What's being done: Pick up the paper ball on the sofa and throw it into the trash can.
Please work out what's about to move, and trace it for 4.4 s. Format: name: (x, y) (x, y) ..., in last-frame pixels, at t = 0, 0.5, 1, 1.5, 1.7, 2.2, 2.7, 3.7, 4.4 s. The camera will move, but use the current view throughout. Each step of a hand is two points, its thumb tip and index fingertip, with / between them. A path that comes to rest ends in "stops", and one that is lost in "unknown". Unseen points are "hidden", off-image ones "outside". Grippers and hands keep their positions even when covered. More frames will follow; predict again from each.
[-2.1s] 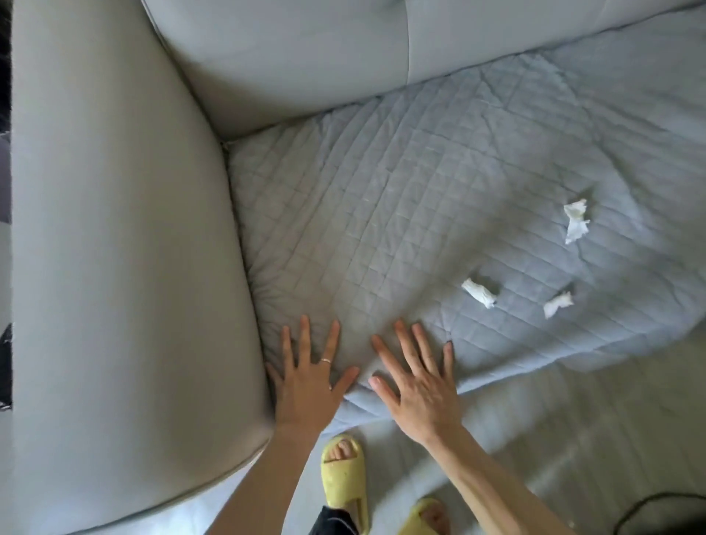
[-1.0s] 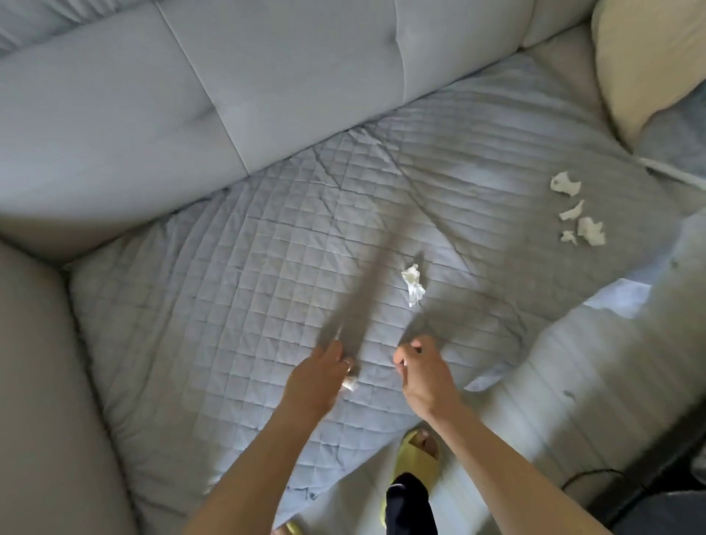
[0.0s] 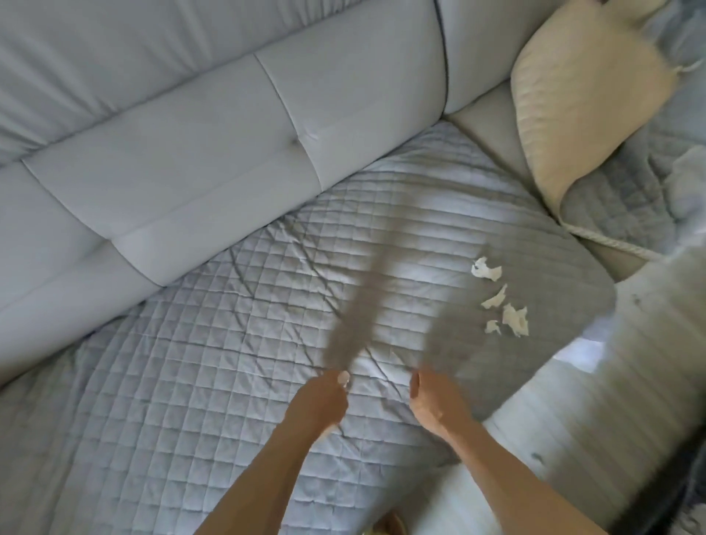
crumpled white tissue: (485, 270) (485, 270) (485, 270) (484, 265) (479, 281) (504, 304) (209, 348) hidden outside
thin white tissue scrap: (495, 298) (495, 298) (503, 317) (481, 311) (485, 311) hidden hidden hidden outside
left hand: (337, 381)/(342, 379) (479, 303)/(469, 298) (483, 326)/(490, 312) (490, 316)/(462, 314) (480, 319)/(464, 312) (464, 337)/(448, 318) outside unknown
right hand: (414, 377)/(416, 380) (520, 299)/(525, 302) (514, 307)/(512, 304) (503, 264)/(499, 259) (498, 287)/(494, 278) (523, 301)/(510, 300) (202, 375)/(186, 438) unknown

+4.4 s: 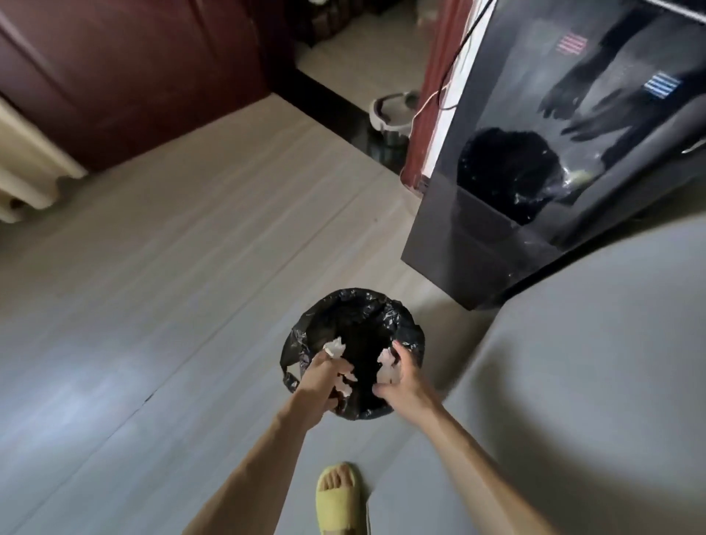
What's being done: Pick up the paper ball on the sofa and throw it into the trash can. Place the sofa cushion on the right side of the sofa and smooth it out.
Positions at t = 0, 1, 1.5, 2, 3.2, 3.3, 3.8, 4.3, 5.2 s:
left hand: (347, 371)/(344, 358) outside outside outside outside outside outside outside outside
right hand: (378, 389)/(390, 345) outside outside outside outside outside outside outside outside

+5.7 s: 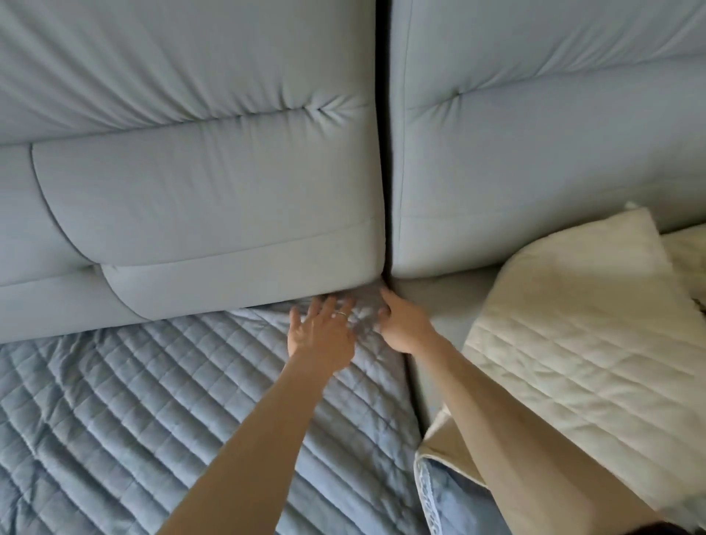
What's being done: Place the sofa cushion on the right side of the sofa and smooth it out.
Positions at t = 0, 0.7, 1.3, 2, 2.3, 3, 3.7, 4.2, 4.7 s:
gray quilted sofa cover with beige backing: (601, 381) outside (682, 373) (644, 413) (688, 448) (598, 378) (560, 353) (567, 387) (556, 373)
left hand: (350, 324)/(348, 292) (652, 489)/(611, 387) (399, 317)/(360, 311) (521, 480)/(491, 401) outside/(548, 468) (474, 427)/(424, 393) (430, 399)/(411, 383) outside/(424, 531) outside/(446, 528)
right hand: (381, 306)/(381, 283) (682, 384)/(684, 396) (605, 445)/(562, 387) (554, 470)/(532, 392) outside/(582, 463) (441, 392)/(416, 352) (404, 368)/(398, 346) (439, 488)/(429, 464) (461, 515)/(432, 485)

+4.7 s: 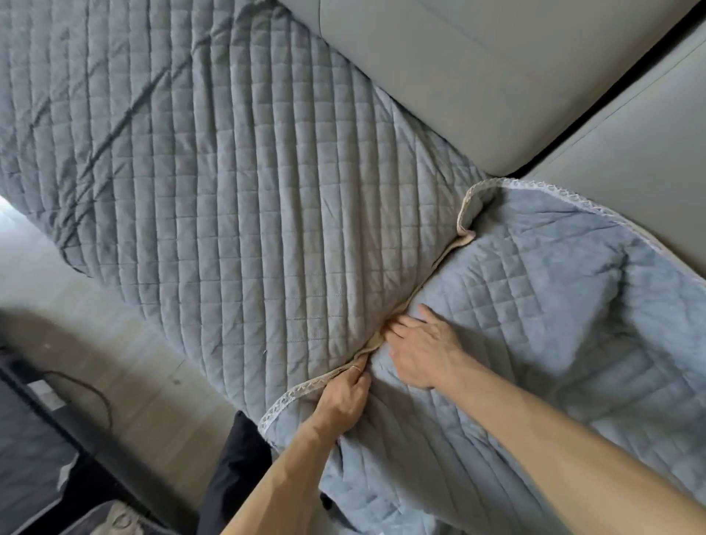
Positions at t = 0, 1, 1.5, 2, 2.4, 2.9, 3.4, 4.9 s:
gray quilted sofa cover with beige backing: (541, 364) (502, 386) (483, 367) (495, 425) (473, 446) (437, 452) (428, 419) (504, 431)
left hand: (366, 372)/(365, 355) (326, 418)/(326, 386) (327, 399)/(334, 404) (312, 451)/(315, 472) (293, 490)/(291, 515) (265, 476)/(265, 468) (298, 440)/(297, 420) (300, 420)/(308, 413)
right hand: (386, 352)/(383, 328) (349, 412)/(338, 377) (331, 384)/(347, 380) (326, 460)/(333, 408) (309, 473)/(289, 433) (287, 453)/(293, 433) (285, 427)/(307, 417) (329, 420)/(326, 404)

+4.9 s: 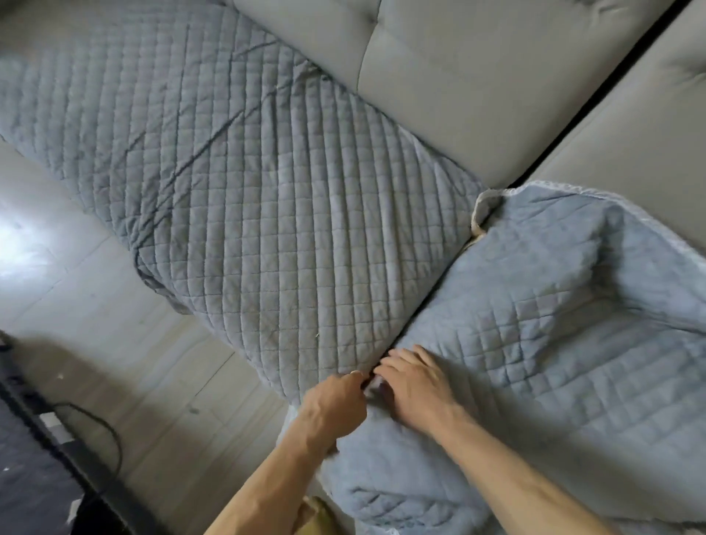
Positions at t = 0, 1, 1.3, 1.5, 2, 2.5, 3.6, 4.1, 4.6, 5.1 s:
gray quilted sofa cover with beige backing: (546, 370) (614, 328) (629, 336) (606, 336) (590, 332) (602, 327) (593, 334) (617, 350) (601, 346) (611, 349)
left hand: (358, 385)/(362, 383) (524, 208)/(511, 196) (522, 215)/(510, 204) (516, 215)/(510, 203) (515, 219)/(507, 203) (506, 224)/(508, 231) (520, 220)/(504, 219) (529, 244)/(537, 211) (531, 243)/(538, 209) (526, 241)/(522, 204)
right hand: (385, 384)/(378, 374) (600, 263)/(598, 262) (566, 235)/(571, 226) (541, 243)/(565, 228) (537, 241)/(559, 229) (531, 251)/(541, 226) (531, 246)/(543, 220) (556, 252)/(573, 233) (554, 245)/(570, 238) (553, 254)/(584, 246)

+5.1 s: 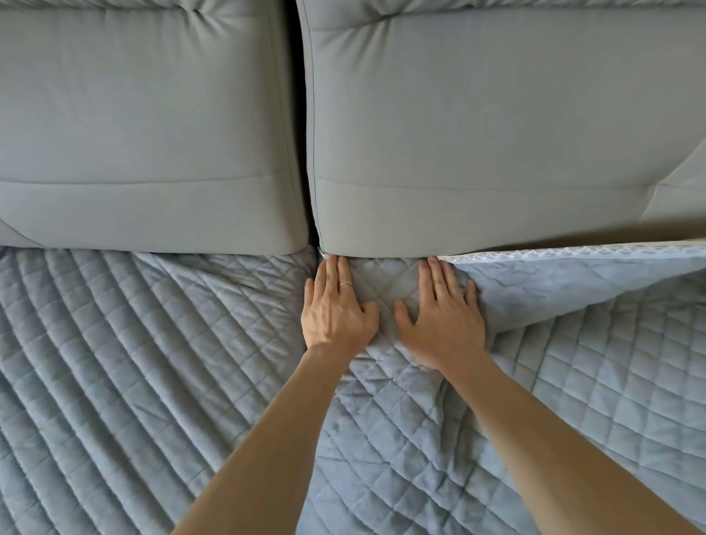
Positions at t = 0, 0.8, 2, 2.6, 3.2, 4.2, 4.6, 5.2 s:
gray quilted sofa cover with beige backing: (524, 386) (548, 405) (556, 408) (543, 407) (586, 446) (647, 451) (647, 451) (619, 408)
left hand: (364, 299)/(335, 255) (447, 301)/(449, 262) (499, 308)/(485, 262) (514, 296)/(480, 264) (533, 422)/(498, 364) (629, 515)/(598, 442) (668, 331)/(678, 253) (700, 286)/(668, 284)
right hand: (399, 300)/(427, 260) (495, 306)/(497, 273) (553, 306)/(554, 269) (531, 282)/(539, 254) (565, 407)/(578, 353) outside/(697, 443) outside outside

